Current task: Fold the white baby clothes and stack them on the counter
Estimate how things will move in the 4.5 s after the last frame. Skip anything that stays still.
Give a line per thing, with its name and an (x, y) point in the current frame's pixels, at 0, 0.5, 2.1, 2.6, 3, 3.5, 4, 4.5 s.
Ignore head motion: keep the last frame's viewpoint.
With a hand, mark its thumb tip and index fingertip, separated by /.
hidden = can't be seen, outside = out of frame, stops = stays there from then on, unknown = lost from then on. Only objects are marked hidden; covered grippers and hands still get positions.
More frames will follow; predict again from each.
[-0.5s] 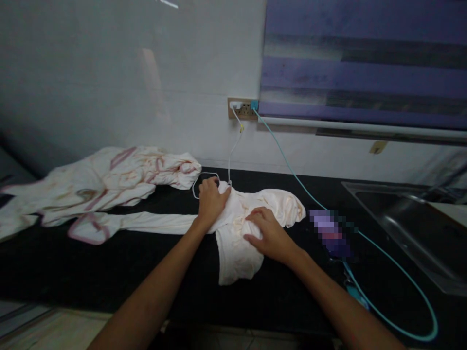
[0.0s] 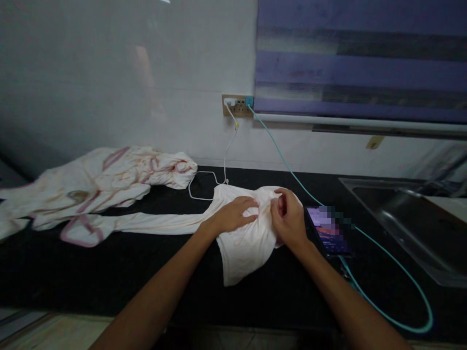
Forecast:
white baby pants with pink cuffs: (237, 235) (235, 221) (217, 204) (217, 204) (228, 218) (236, 225) (234, 227) (230, 224)
left hand: (256, 217)/(259, 208) (241, 208)/(240, 197) (253, 207)/(250, 210) (254, 202)/(245, 211) unknown
right hand: (272, 203)/(269, 197) (229, 268)/(226, 235) (272, 219)/(267, 215) (270, 210)/(272, 209) (260, 219)/(260, 215) (279, 207)/(280, 201) (266, 217)/(261, 212) (264, 214)/(260, 212)

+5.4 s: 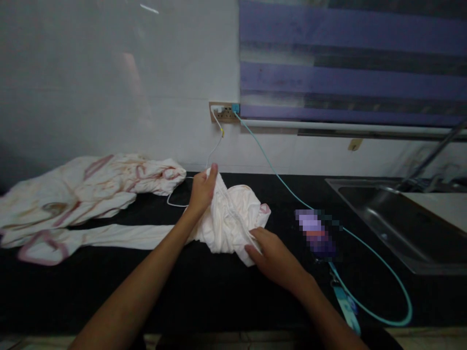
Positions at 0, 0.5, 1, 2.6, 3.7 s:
white baby pants with pink cuffs: (219, 224) (242, 232) (242, 221) (234, 219) (236, 223)
left hand: (219, 166)/(212, 185) (294, 192)/(280, 200) (295, 201)/(283, 204) (292, 243)/(292, 228) (260, 232)/(239, 232)
right hand: (247, 249)/(245, 243) (288, 277)/(288, 257) (311, 285)/(307, 270) (258, 203)/(260, 193) (271, 197)/(266, 197)

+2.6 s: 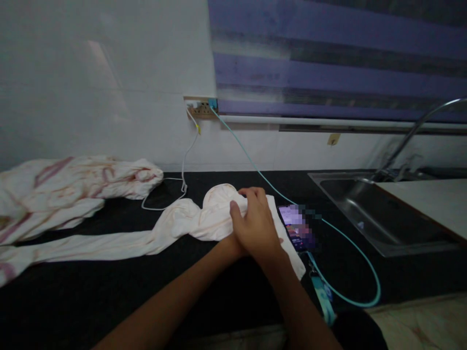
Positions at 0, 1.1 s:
left hand: (273, 239)/(274, 223) (239, 231)/(219, 232)
right hand: (235, 202)/(238, 191) (253, 194)/(249, 194)

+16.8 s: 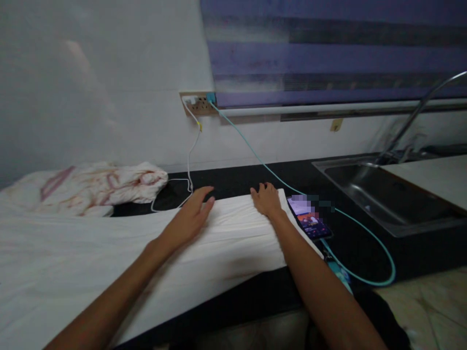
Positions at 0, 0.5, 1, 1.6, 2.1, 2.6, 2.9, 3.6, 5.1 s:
white baby pants with pink cuffs: (157, 267) (173, 251) (170, 253) (181, 252) (178, 247) (189, 242) (192, 241) (195, 238) (169, 271)
right hand: (253, 188)/(260, 185) (256, 179)/(248, 176) (250, 207)/(245, 199) (275, 245)/(272, 242) (293, 218)/(280, 222) (300, 202)/(284, 208) (301, 210)/(285, 218) (309, 180)/(307, 184) (311, 185)/(308, 191)

